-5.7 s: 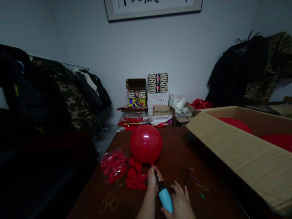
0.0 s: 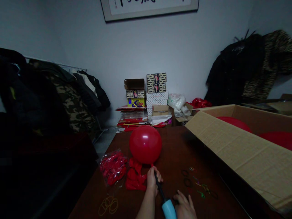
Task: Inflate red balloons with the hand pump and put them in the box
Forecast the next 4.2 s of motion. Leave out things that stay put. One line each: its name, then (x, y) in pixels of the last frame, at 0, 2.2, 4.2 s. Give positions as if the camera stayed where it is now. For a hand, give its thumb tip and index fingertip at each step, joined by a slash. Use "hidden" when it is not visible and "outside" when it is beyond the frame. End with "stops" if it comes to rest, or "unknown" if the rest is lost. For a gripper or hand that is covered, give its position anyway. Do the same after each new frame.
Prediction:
right hand: (172, 212)/(172, 209) (165, 210)/(169, 203) (169, 208)/(170, 203)

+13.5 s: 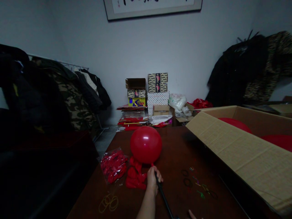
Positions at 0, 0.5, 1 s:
blue and black hand pump: (165, 198) (166, 199) (168, 204)

